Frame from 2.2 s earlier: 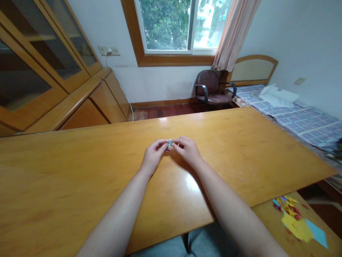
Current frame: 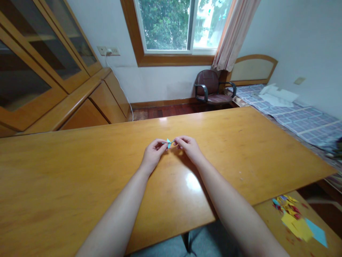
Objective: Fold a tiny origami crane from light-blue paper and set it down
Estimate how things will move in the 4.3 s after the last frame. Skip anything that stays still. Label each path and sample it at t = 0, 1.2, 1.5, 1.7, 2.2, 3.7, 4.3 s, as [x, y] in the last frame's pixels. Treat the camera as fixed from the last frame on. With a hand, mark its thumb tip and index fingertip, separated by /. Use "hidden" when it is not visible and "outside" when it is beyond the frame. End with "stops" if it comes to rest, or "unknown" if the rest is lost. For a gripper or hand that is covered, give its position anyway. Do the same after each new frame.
right hand: [176, 139]/[175, 144] [173, 145]/[171, 145] [175, 143]/[173, 143] [175, 141]/[174, 142] [176, 141]/[175, 141] [172, 145]/[171, 144] [173, 145]/[171, 146]

